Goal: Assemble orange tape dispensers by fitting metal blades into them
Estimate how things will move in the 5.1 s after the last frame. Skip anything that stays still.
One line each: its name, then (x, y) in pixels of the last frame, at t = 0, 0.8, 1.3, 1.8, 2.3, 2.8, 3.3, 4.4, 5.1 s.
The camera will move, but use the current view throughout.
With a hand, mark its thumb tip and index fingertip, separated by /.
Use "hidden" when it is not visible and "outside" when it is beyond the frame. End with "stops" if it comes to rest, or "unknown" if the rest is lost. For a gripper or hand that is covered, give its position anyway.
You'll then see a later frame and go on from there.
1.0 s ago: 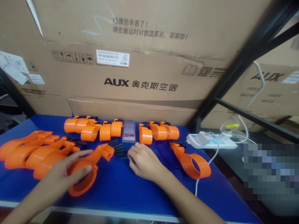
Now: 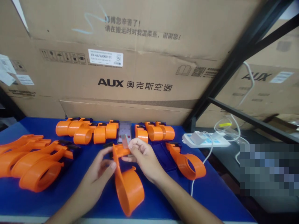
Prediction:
orange tape dispenser: (126, 180) (113, 164) (111, 164) (112, 165) (112, 165) (111, 166) hidden (115, 164) (115, 167)
metal blade: (125, 142) (140, 135) (133, 138) (133, 137) (133, 138) (132, 139) (133, 139) (129, 133) (123, 137)
left hand: (116, 162)/(117, 149) (118, 141)/(119, 142) (114, 140)/(116, 148) (116, 140)/(117, 147) (116, 140)/(117, 151) (115, 139)/(117, 151) unknown
right hand: (129, 143)/(130, 148) (141, 138)/(144, 141) (139, 134)/(138, 139) (138, 134)/(138, 138) (138, 136)/(137, 139) (136, 136)/(137, 140) (138, 137)/(137, 139) (138, 138)/(135, 134) (131, 146)/(125, 142)

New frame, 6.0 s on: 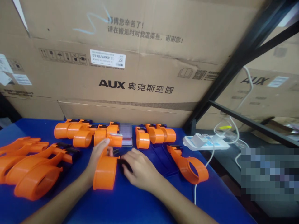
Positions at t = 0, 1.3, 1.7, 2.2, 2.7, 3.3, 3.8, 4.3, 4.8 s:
orange tape dispenser: (107, 164) (115, 183) (115, 183) (116, 182) (116, 181) (116, 181) stops
black blade clip: (120, 160) (124, 150) stops
translucent blue plastic guard: hidden hidden hidden hidden hidden (164, 163) (164, 163) (159, 168) (160, 168)
left hand: (109, 139)/(110, 153) (124, 149)/(123, 155) (124, 150)/(123, 155) (124, 150)/(123, 154) (124, 150)/(123, 154) stops
right hand: (125, 164)/(123, 162) (152, 144)/(151, 148) (152, 158)/(157, 156) (155, 157)/(155, 154) (153, 153)/(153, 149) (164, 151)/(162, 147) (156, 154)/(153, 147) (153, 155)/(153, 148) (155, 151)/(152, 149)

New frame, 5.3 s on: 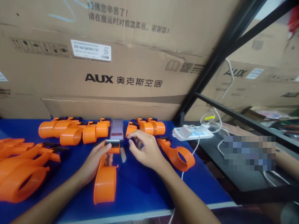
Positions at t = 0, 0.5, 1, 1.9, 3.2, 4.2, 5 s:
translucent blue plastic guard: (130, 149) (121, 145) (112, 147) (103, 154) (101, 155) (96, 155) (99, 157)
left hand: (113, 144)/(112, 147) (111, 142)/(112, 146) (111, 142)/(113, 146) (113, 149)/(111, 151) (112, 152)/(111, 151) (111, 151)/(110, 151) (113, 152)/(112, 151)
right hand: (132, 140)/(129, 139) (123, 147)/(117, 134) (119, 150)/(116, 138) (117, 153)/(122, 154) (119, 153)/(123, 156) (118, 152)/(122, 155) (117, 157)/(122, 160)

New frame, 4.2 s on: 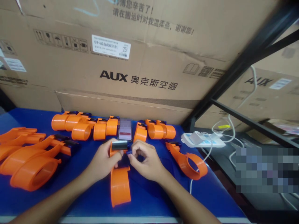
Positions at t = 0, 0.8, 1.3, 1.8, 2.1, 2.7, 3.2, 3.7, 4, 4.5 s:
orange tape dispenser: (120, 175) (119, 178) (114, 188) (118, 180) (118, 184) (112, 168) (111, 174) (116, 176) (117, 168) (133, 160)
black blade clip: (120, 145) (120, 147) (124, 153) (129, 148) (129, 151) hidden hidden hidden hidden hidden
translucent blue plastic guard: (124, 158) (125, 159) (130, 161) (122, 153) (118, 148) (110, 140) (111, 143) (112, 145) (128, 146) (131, 141)
translucent blue plastic guard: hidden hidden hidden hidden hidden (142, 168) (143, 165) (143, 166) (169, 168) (169, 168)
left hand: (121, 151)/(121, 151) (124, 152)/(123, 151) (127, 157)/(124, 136) (126, 158)/(134, 144) (132, 158)/(137, 149) (112, 131)/(127, 141) (111, 133)/(126, 139) (113, 139)/(128, 139) (108, 134)/(126, 134) (116, 139)/(118, 133)
right hand: (130, 153)/(135, 157) (129, 158)/(134, 161) (131, 155)/(124, 140) (130, 151)/(135, 145) (128, 153)/(136, 148) (140, 164)/(145, 165) (149, 150)/(150, 152) (136, 147)/(142, 150) (134, 143)/(129, 139) (136, 148)/(136, 138)

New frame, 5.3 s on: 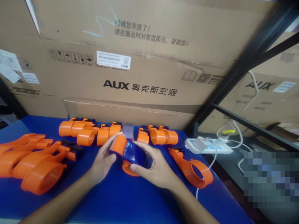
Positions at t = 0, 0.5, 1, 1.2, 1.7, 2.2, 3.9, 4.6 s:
orange tape dispenser: (126, 156) (123, 148) (121, 148) (121, 148) (122, 171) (116, 174) (73, 172) (75, 170)
black blade clip: hidden hidden hidden hidden (128, 146) (121, 144) (94, 150) (95, 150)
translucent blue plastic guard: (135, 154) (131, 157) (130, 158) (129, 157) (133, 155) (125, 155) (92, 156) (95, 157)
translucent blue plastic guard: (170, 174) (170, 174) (170, 174) (170, 174) (170, 174) hidden (153, 169) (158, 173)
left hand: (115, 152)/(117, 135) (123, 155)/(118, 141) (122, 155)/(116, 143) (121, 154)/(116, 142) (126, 169)/(122, 138) (123, 150)/(125, 141) (91, 144)/(85, 141) (136, 166)/(136, 169)
right hand: (132, 164)/(132, 140) (132, 163)/(129, 146) (131, 164)/(128, 146) (131, 164)/(129, 145) (135, 159)/(132, 164) (140, 148)/(140, 136) (157, 160)/(157, 163) (151, 163)/(154, 165)

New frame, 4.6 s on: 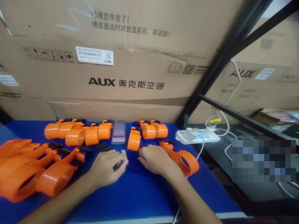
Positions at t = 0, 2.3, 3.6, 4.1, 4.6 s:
translucent blue plastic guard: (146, 166) (138, 173) (140, 174) (149, 167) (147, 178)
orange tape dispenser: (14, 149) hidden (78, 184) (77, 185) (110, 203)
orange tape dispenser: hidden hidden (57, 193) (50, 195) (56, 183)
right hand: (141, 156)/(144, 158) (135, 157)/(142, 163) (139, 159)/(144, 163) (151, 151)/(154, 151) (131, 152)/(125, 159)

